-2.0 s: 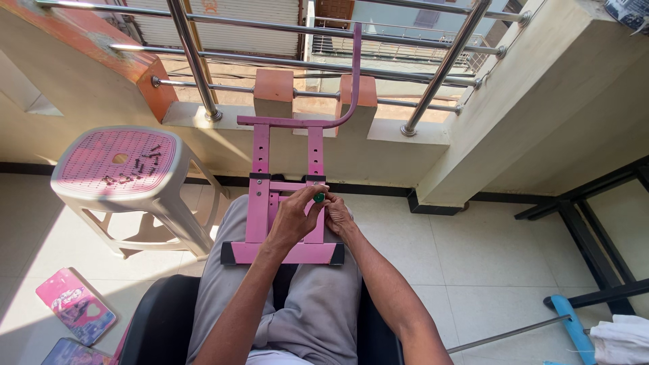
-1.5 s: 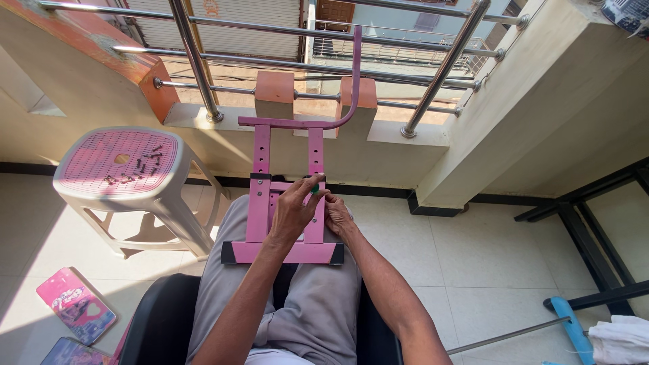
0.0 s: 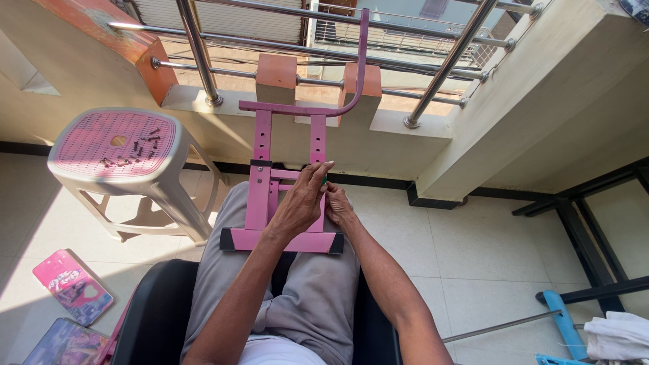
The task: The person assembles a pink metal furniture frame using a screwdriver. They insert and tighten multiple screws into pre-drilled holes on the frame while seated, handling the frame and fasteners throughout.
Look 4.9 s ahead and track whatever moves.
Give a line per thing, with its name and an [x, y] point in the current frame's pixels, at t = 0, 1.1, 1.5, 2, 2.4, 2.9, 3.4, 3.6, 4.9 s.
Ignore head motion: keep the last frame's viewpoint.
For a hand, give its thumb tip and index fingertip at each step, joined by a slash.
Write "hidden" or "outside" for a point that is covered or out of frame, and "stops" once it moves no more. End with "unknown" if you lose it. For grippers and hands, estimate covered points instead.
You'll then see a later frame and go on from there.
green-handled screwdriver: [324, 182] [328, 179] [329, 177] [325, 176] [323, 176] [321, 177] [300, 166] [290, 176] [219, 246]
left hand: [321, 188]/[331, 161] [325, 185]/[331, 160] [321, 185]/[337, 163] [327, 183]/[330, 167] [327, 184]/[328, 166] [327, 182]/[324, 165] [311, 170]/[301, 154] [293, 172]/[283, 158] [209, 213]/[225, 218]
right hand: [320, 187]/[318, 183] [320, 187]/[320, 185] [323, 186]/[323, 187] [323, 186]/[323, 185] [322, 185]/[322, 185] [322, 186]/[323, 185] [321, 185]/[318, 179] [323, 183]/[321, 177] [283, 285]/[285, 288]

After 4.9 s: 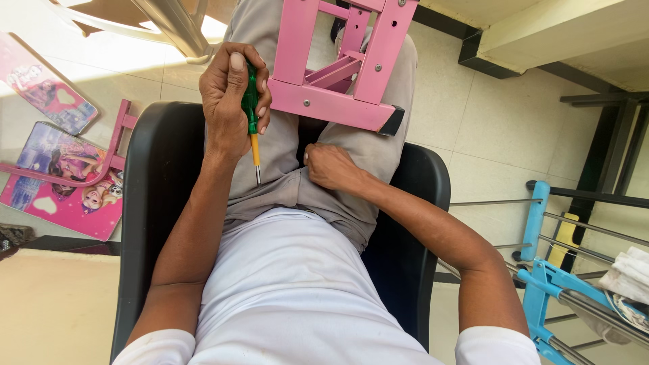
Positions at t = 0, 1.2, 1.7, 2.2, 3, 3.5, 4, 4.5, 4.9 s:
green-handled screwdriver: [251, 117] [244, 114] [248, 112] [248, 116] [318, 124] [343, 126] [317, 105] [330, 110] [337, 116]
silver bolt: hidden hidden hidden hidden [354, 97] [355, 88] [340, 86] [351, 95] [357, 96]
left hand: [235, 56]/[260, 69] [235, 52]/[260, 67] [244, 54]/[267, 70] [243, 54]/[265, 71] [358, 122]/[354, 98] [353, 113]/[369, 95] [358, 99]/[351, 88] [369, 109]/[362, 99] [377, 114]/[373, 104]
right hand: [310, 159]/[309, 161] [304, 158]/[308, 147] [306, 143]/[307, 139] [306, 150]/[309, 148] [375, 102]/[350, 112] [385, 100]/[360, 115] [376, 110]/[360, 102] [390, 105]/[382, 92] [400, 108]/[392, 94]

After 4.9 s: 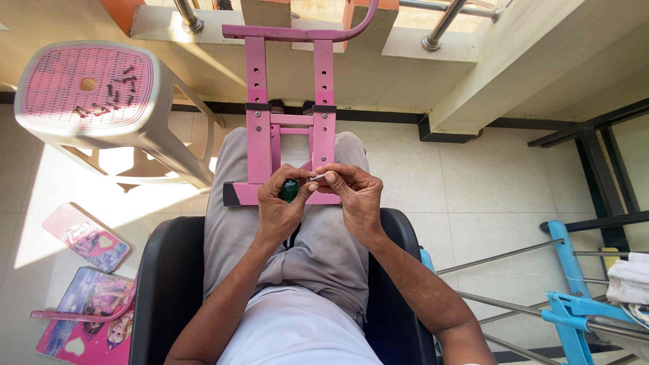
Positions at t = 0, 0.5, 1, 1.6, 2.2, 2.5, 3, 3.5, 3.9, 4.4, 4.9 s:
green-handled screwdriver: [289, 192] [287, 192] [257, 193] [261, 196] [263, 197] [258, 197] [258, 200] stops
silver bolt: [317, 177] [316, 178] [287, 173] [292, 182] [294, 181] [288, 179] [290, 182] [292, 185] stops
small silver nut: hidden hidden [297, 172] [299, 182] [303, 182] [298, 180] [300, 182] [302, 185] stops
left hand: [317, 184]/[312, 178] [315, 183]/[311, 175] [283, 181]/[284, 176] [289, 184]/[291, 179] [292, 185]/[293, 179] [286, 183]/[287, 177] [290, 186]/[287, 179] stops
right hand: [331, 176]/[325, 169] [326, 180]/[322, 170] [297, 176]/[297, 165] [301, 188]/[302, 177] [302, 192]/[307, 173] [302, 190]/[307, 176] [302, 193]/[307, 174] [300, 197]/[308, 176] [299, 193]/[304, 180] stops

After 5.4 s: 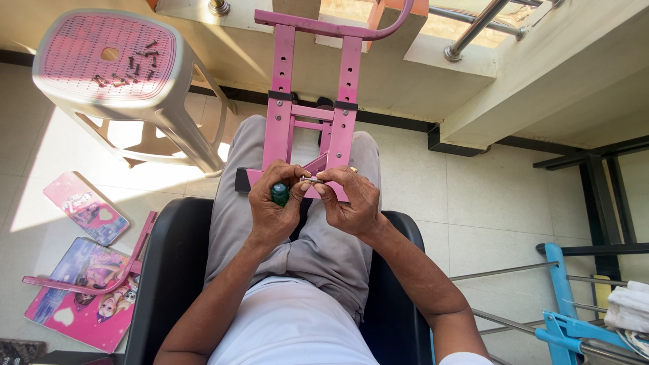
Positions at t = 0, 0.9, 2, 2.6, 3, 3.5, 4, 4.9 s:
green-handled screwdriver: [280, 194] [278, 193] [215, 175] [154, 176] [149, 176] [171, 181] [224, 164] [361, 95]
silver bolt: [311, 180] [309, 179] [218, 108] [105, 81] [111, 84] hidden hidden hidden
left hand: [311, 183]/[307, 175] [309, 182]/[305, 174] [229, 153]/[236, 149] [157, 153]/[172, 150] [149, 154]/[167, 151] [148, 157]/[163, 158] [185, 145]/[201, 149] [374, 107]/[374, 91]
right hand: [313, 188]/[322, 176] [311, 187]/[320, 174] [227, 115]/[231, 104] [112, 83]/[109, 77] [113, 89]/[109, 79] [156, 62]/[154, 56] [280, 145]/[279, 137] [376, 113]/[352, 117]

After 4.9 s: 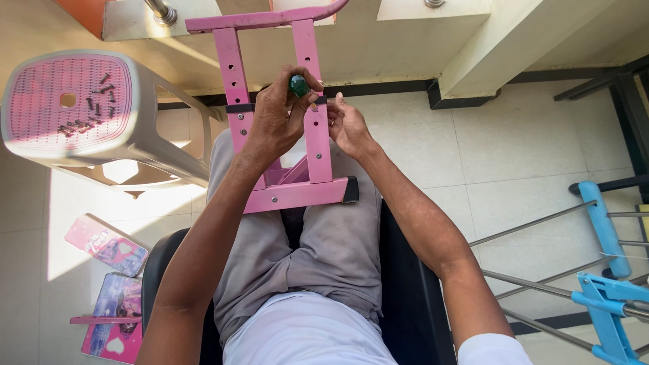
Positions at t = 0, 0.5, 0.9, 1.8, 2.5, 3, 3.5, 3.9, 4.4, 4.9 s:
green-handled screwdriver: [298, 86] [299, 94] [313, 102] [311, 105] [309, 95] [305, 95] [310, 97] [318, 95] [310, 98] [316, 98]
left hand: [318, 95]/[312, 78] [316, 99]/[310, 86] [330, 110]/[324, 87] [318, 110]/[321, 92] [324, 94]/[314, 78] [312, 108]/[317, 84] [321, 102]/[316, 84] [330, 97]/[320, 78] [305, 103]/[319, 91] [323, 94]/[323, 88]
right hand: [340, 92]/[316, 102] [331, 95]/[313, 101] [329, 88]/[311, 93] [327, 96]/[314, 103] [327, 98]/[316, 103] [326, 100]/[316, 104] [323, 100]/[318, 102] [322, 102]/[315, 103] [325, 101]/[315, 104] [325, 97]/[317, 101]

